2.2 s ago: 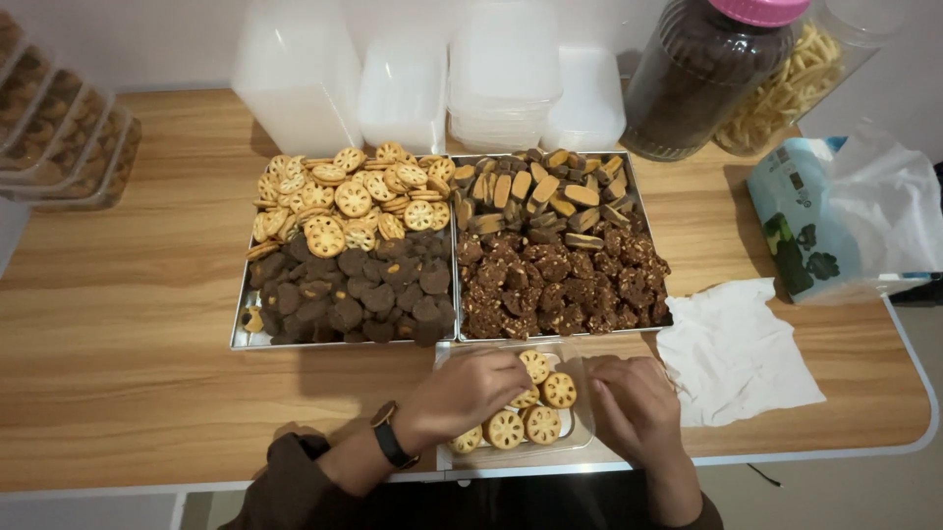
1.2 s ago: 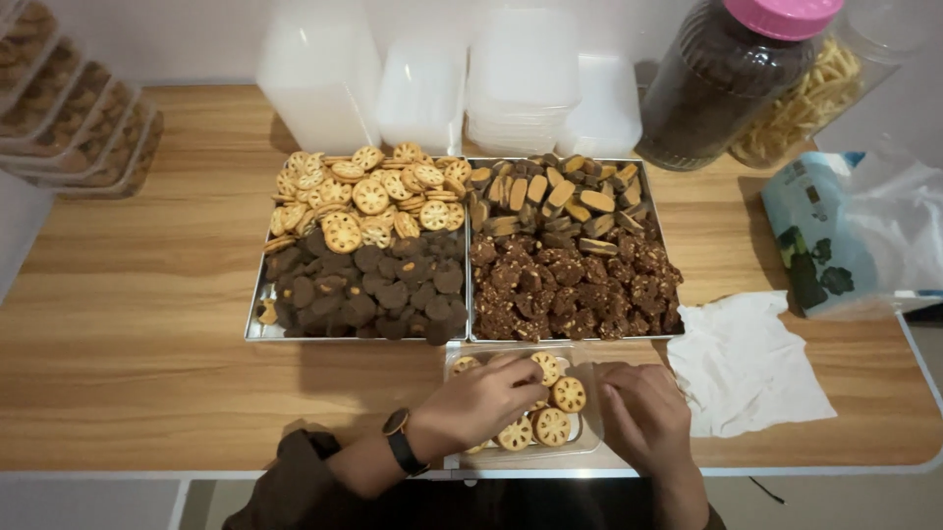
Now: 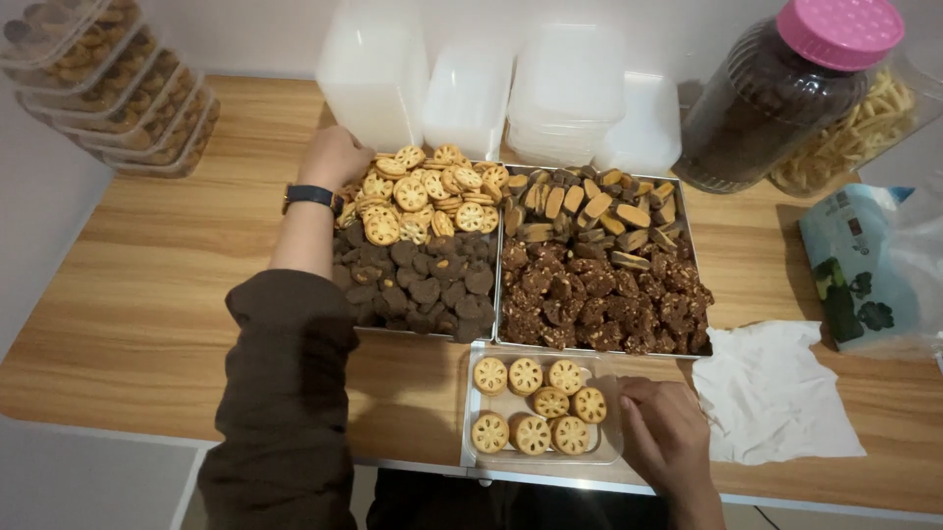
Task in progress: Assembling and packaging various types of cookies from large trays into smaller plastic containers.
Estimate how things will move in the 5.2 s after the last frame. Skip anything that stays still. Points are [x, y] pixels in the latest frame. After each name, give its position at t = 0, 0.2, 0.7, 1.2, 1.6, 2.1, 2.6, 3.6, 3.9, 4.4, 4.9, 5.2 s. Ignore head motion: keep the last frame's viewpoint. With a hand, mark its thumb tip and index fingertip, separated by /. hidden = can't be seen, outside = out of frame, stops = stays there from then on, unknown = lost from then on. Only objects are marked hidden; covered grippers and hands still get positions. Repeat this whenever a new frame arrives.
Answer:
round golden sandwich cookie: hidden hidden hidden hidden hidden hidden hidden [414, 171] [489, 259] [513, 399] stops
left hand: [371, 151]/[365, 166] [382, 150]/[371, 177] [473, 171]/[470, 155] [481, 182]/[488, 165] [474, 167]/[484, 162] [385, 152]/[378, 169] [401, 157]/[395, 150] [422, 169]/[427, 165] [476, 250]/[491, 243] [517, 393]/[522, 396] stops

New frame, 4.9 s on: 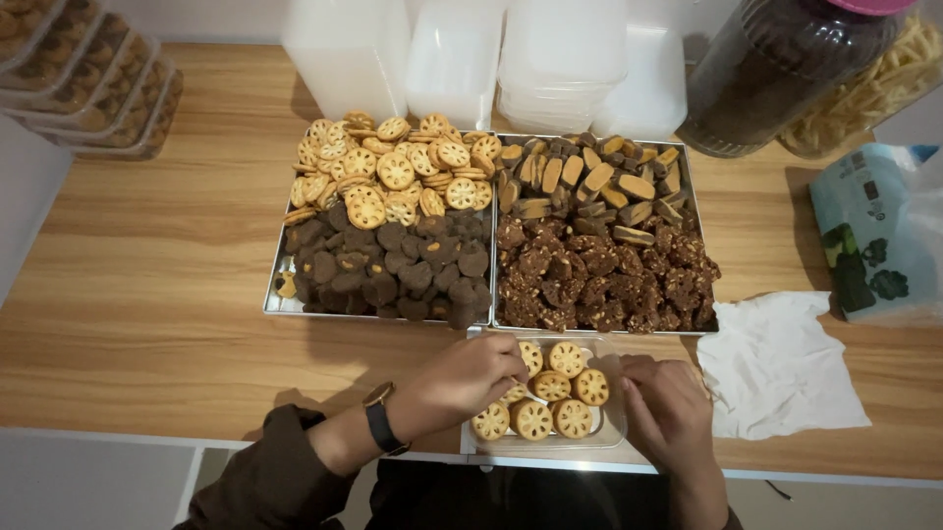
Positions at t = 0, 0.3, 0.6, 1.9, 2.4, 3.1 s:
left hand: [516, 380]/[525, 385] [517, 380]/[524, 384] [517, 375]/[544, 342] [511, 448]/[525, 383] [516, 448]/[520, 384] [497, 410]/[493, 355]
right hand: [623, 382]/[619, 375] [623, 381]/[620, 378] [629, 386]/[621, 377] [571, 403]/[558, 376] [570, 403]/[557, 377] [762, 372]/[764, 352]

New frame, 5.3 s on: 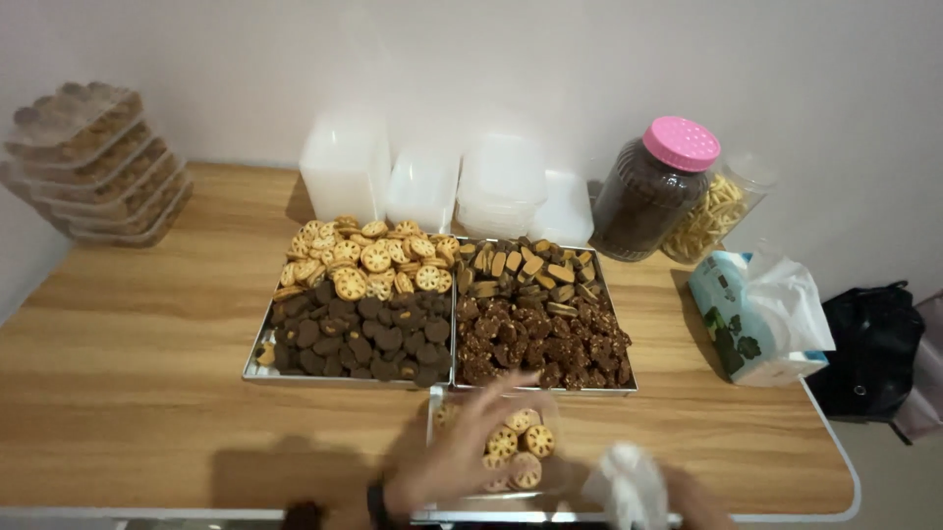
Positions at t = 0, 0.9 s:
white paper tissue: [629, 487] [643, 456]
left hand: [538, 459]/[548, 395] [499, 203]/[503, 210]
right hand: [653, 495]/[657, 452] [657, 449]/[649, 446]

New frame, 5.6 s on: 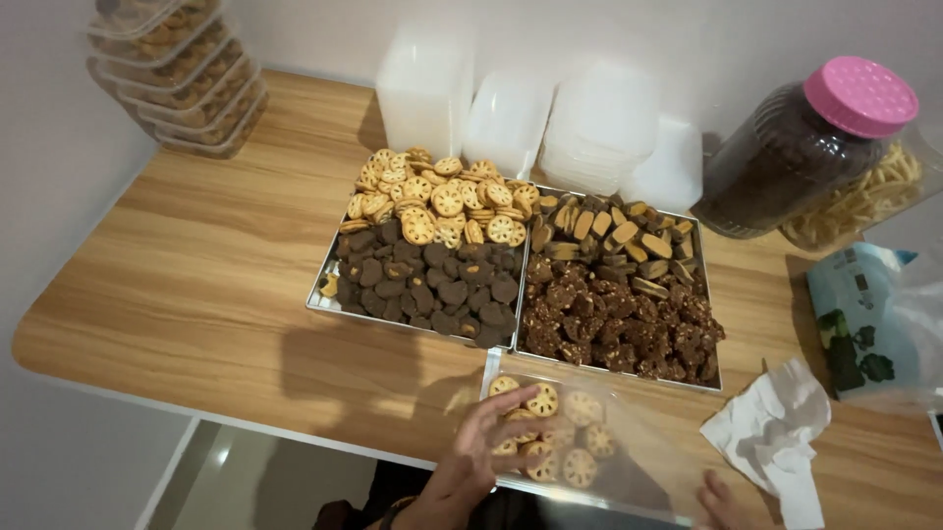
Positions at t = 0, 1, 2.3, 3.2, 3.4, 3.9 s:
translucent plastic lid: [619, 459] [560, 432] [539, 432] [539, 433] [538, 433] [537, 425]
left hand: [500, 460]/[525, 401] [506, 484]/[509, 426] [565, 490]/[546, 371] [551, 505]/[552, 377] [543, 504]/[554, 377] [551, 441]/[555, 381]
right hand: [698, 500]/[693, 487] [644, 465]/[611, 427] [548, 473]/[562, 402] [531, 482]/[538, 391] stops

